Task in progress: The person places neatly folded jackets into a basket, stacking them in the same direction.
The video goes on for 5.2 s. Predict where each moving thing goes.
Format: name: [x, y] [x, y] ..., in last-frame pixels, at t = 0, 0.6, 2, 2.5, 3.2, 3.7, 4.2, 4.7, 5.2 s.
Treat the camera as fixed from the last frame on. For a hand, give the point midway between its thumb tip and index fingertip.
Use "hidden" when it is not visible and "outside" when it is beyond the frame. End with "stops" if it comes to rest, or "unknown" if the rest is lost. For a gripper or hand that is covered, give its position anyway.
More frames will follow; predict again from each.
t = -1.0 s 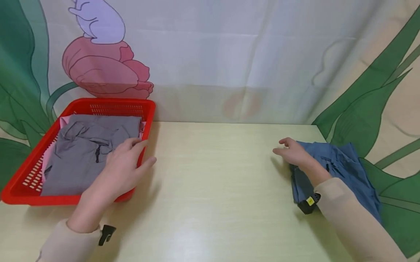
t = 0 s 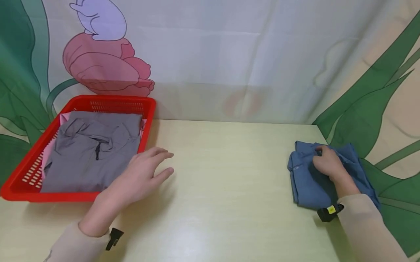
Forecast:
folded blue jacket: [330, 178] [304, 176] [250, 188] [251, 188] [241, 194] [234, 194] [232, 191] [232, 188] [229, 187]
left hand: [173, 159] [181, 169] [194, 182] [201, 183] [203, 180] [199, 178] [197, 171] [197, 165] [194, 165]
right hand: [300, 149] [285, 152] [251, 140] [257, 150] [254, 154] [249, 156] [254, 163] [252, 165] [249, 165]

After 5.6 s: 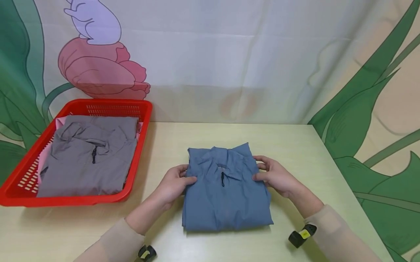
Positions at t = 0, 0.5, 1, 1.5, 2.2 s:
folded blue jacket: [225, 189] [220, 186] [209, 176] [195, 167] hidden
left hand: [192, 167] [188, 163] [177, 153] [162, 145] unknown
right hand: [243, 163] [238, 159] [231, 150] [219, 140] unknown

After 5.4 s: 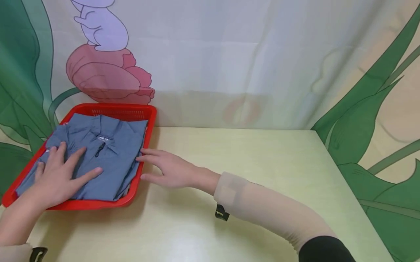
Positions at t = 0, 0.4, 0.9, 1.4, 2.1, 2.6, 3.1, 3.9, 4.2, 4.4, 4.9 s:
left hand: [101, 155] [115, 165] [122, 165] [116, 159] [105, 146] [107, 143] [107, 144] [107, 143] [106, 143] [107, 144] [122, 155]
right hand: [143, 163] [142, 165] [142, 166] [143, 159] [137, 162] [135, 154] [129, 152] [128, 155] [126, 159] [126, 168] [132, 192]

